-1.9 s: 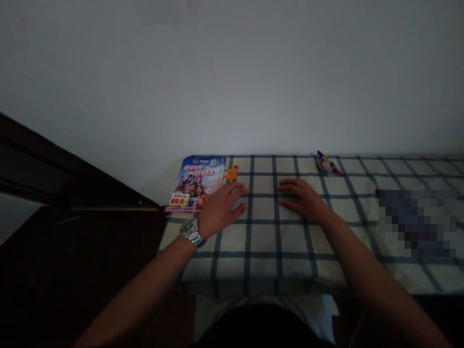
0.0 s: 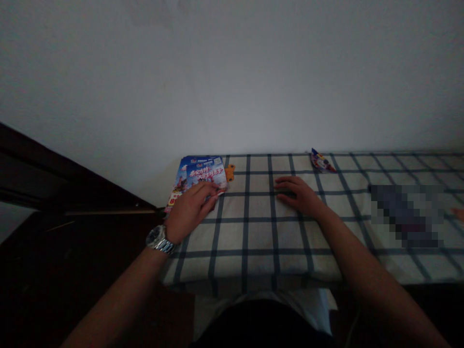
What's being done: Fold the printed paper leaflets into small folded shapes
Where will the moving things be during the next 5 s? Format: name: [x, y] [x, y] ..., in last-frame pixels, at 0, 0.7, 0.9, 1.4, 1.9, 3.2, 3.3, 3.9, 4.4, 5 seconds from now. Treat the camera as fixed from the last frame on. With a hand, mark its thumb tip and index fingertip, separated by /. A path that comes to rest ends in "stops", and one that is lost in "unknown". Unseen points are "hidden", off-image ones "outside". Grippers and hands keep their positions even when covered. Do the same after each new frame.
colorful printed paper leaflet: [206, 184] [252, 183] [254, 183] [257, 182] [261, 183] [262, 191] [262, 190] [261, 192] [263, 195] [266, 201]
left hand: [218, 198]/[218, 199] [270, 207]/[274, 205] [273, 215]/[276, 207] [269, 208]/[270, 199] [260, 217]/[262, 196] [258, 200]/[259, 196] [257, 199]/[258, 195] [258, 198]/[258, 196] [255, 197]/[257, 181] [258, 199]/[263, 187]
right hand: [279, 197]/[274, 189] [284, 189]/[278, 183] [284, 188]/[278, 183] [274, 202]/[269, 190] [279, 202]/[274, 190] [282, 198]/[281, 199] [281, 198]/[281, 199] [279, 196]/[277, 195] stops

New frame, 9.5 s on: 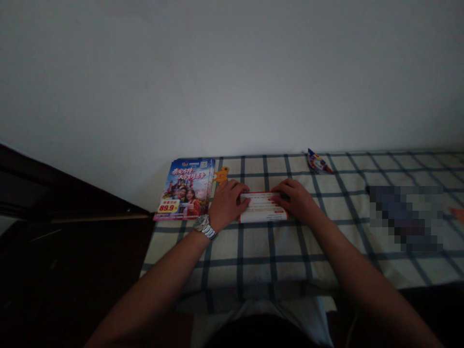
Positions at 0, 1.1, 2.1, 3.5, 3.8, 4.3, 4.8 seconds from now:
left hand: [248, 200]/[249, 192] [248, 200]/[248, 194] [250, 201]/[257, 200] [259, 212]/[264, 205] stops
right hand: [275, 197]/[272, 193] [275, 197]/[273, 193] [274, 197]/[272, 193] [273, 200]/[268, 198] [269, 211]/[262, 203] [265, 217]/[261, 201] [266, 219]/[261, 200]

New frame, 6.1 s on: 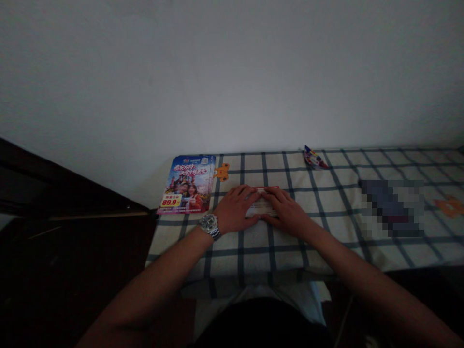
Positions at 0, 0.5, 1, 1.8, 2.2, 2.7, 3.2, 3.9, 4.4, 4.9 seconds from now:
left hand: [261, 217]/[263, 196] [260, 217]/[263, 196] [259, 217]/[262, 196] [263, 216]/[262, 196] [263, 216]/[262, 196] [263, 217]/[261, 196] [263, 217]/[261, 196] [264, 217]/[262, 196] [261, 208]/[261, 189] [258, 206]/[261, 187]
right hand: [262, 215]/[260, 194] [266, 215]/[260, 194] [271, 215]/[261, 194] [274, 216]/[264, 197] [278, 216]/[266, 196] [281, 214]/[268, 197] [283, 217]/[270, 197] [283, 216]/[271, 198] [275, 205]/[267, 189] [266, 205]/[260, 185]

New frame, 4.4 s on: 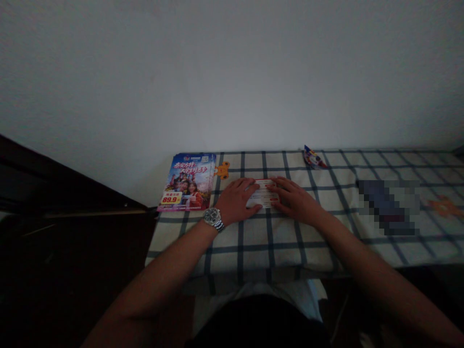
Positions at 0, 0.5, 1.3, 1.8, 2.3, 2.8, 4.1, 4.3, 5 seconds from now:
left hand: [260, 207]/[260, 188] [257, 205]/[261, 186] [252, 205]/[261, 187] [249, 205]/[261, 188] [249, 204]/[258, 186] [246, 204]/[255, 185] [251, 199]/[256, 188] [253, 200]/[257, 190] [252, 210]/[258, 198]
right hand: [275, 204]/[267, 188] [266, 203]/[260, 184] [264, 205]/[260, 185] [265, 205]/[261, 185] [267, 203]/[263, 183] [267, 203]/[263, 183] [269, 201]/[264, 187] [268, 202]/[264, 191] [270, 208]/[262, 194]

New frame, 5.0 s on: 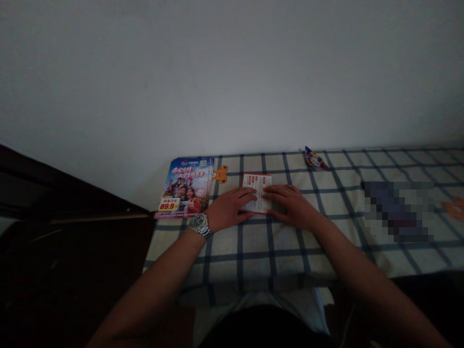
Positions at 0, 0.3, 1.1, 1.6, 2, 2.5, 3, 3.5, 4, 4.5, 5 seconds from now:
left hand: [252, 215]/[258, 202] [253, 214]/[258, 201] [255, 206]/[259, 202] [254, 206]/[258, 202] [254, 203]/[254, 201] [252, 199]/[254, 192] [252, 197]/[254, 185] [253, 199]/[256, 190] [253, 199]/[257, 191] stops
right hand: [271, 212]/[263, 198] [270, 215]/[264, 200] [273, 209]/[268, 201] [274, 205]/[270, 203] [273, 204]/[271, 203] [271, 199]/[269, 194] [268, 197]/[266, 192] [269, 195]/[266, 189] [267, 197]/[265, 189] [268, 194]/[266, 191] [268, 195]/[267, 192]

